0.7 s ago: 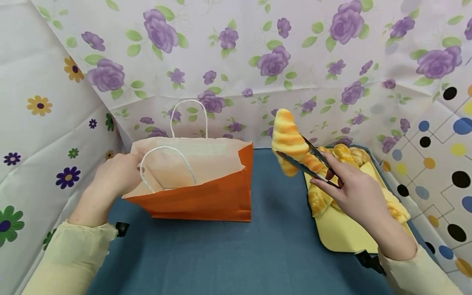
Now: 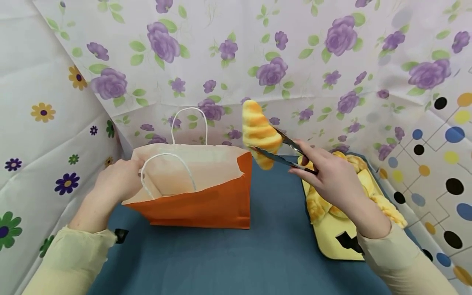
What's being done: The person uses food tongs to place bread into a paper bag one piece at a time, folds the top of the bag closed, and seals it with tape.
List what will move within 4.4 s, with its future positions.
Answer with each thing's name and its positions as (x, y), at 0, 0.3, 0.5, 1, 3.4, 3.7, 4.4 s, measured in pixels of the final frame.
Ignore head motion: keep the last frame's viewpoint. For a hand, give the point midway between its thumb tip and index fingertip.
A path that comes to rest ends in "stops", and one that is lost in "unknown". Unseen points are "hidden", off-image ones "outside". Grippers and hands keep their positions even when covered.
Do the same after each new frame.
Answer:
metal food tongs: (286, 153) (261, 145) (232, 151) (211, 173) hidden (215, 189) (210, 184)
striped croissant: (260, 134) (228, 131) (199, 147) (193, 178) (175, 201) stops
orange paper bag: (194, 190) (194, 189) (194, 190) (195, 191) (191, 200) stops
right hand: (287, 157) (261, 150) (237, 153) (219, 173) unknown

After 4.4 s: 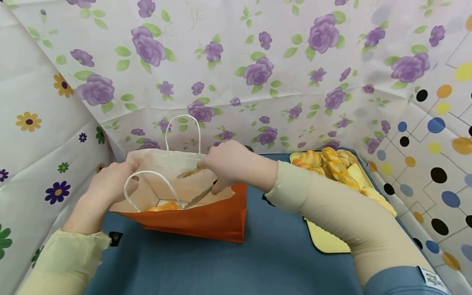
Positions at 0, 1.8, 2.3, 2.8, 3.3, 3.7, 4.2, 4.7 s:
metal food tongs: (201, 185) (362, 170) (389, 194) (390, 217) (388, 215) (388, 210) stops
orange paper bag: (184, 199) hidden (181, 192) stops
right hand: (205, 181) (360, 173) (392, 200) (389, 219) (392, 221) (393, 215) (389, 217) (392, 219)

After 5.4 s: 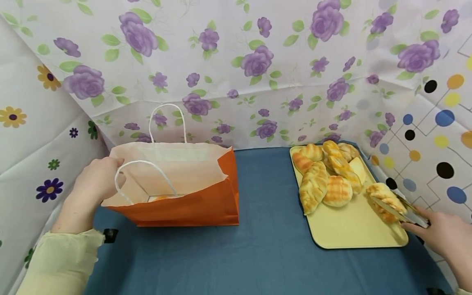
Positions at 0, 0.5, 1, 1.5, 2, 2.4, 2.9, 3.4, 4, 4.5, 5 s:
metal food tongs: (402, 211) (407, 208) (408, 198) (403, 190) (385, 176) (351, 157) (308, 148) (286, 141) (263, 141) (244, 142) (230, 141)
pale twisted bread: (386, 202) (391, 196) (388, 183) (381, 174) (365, 158) (331, 141) (287, 130) (263, 123) (234, 125) (212, 133) (199, 136)
right hand: (404, 216) (410, 210) (408, 199) (399, 193) (383, 181) (350, 162) (308, 153) (286, 145) (263, 146) (244, 148) (233, 146)

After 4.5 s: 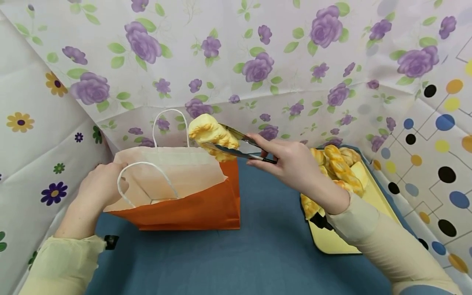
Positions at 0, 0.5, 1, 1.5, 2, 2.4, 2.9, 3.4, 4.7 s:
metal food tongs: (245, 146) (231, 145) (224, 146) (216, 149) (192, 163) (190, 177) (199, 182) (198, 189) (193, 176)
pale twisted bread: (214, 137) (201, 140) (196, 142) (190, 148) (169, 168) (173, 188) hidden hidden hidden
right hand: (245, 151) (234, 150) (228, 149) (222, 153) (196, 163) (195, 179) (207, 184) (205, 186) (198, 178)

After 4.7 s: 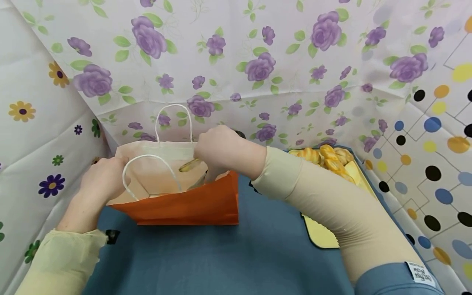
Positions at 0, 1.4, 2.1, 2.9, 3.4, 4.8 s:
metal food tongs: (196, 170) (287, 140) (336, 135) (345, 164) (348, 188) (324, 172)
right hand: (201, 173) (289, 146) (334, 140) (344, 168) (344, 190) (314, 166)

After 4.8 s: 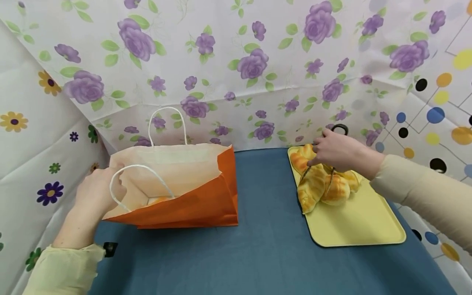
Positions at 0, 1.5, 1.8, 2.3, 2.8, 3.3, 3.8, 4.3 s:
metal food tongs: (323, 170) (309, 171) (310, 171) (306, 172) (310, 166) (314, 158) (311, 147) (299, 141)
pointed braided bread: (312, 188) (307, 189) (308, 189) (302, 192) (298, 187) (294, 173) (282, 161) (256, 151)
right hand: (312, 164) (302, 160) (303, 160) (303, 164) (302, 162) (309, 151) (307, 142) (295, 137)

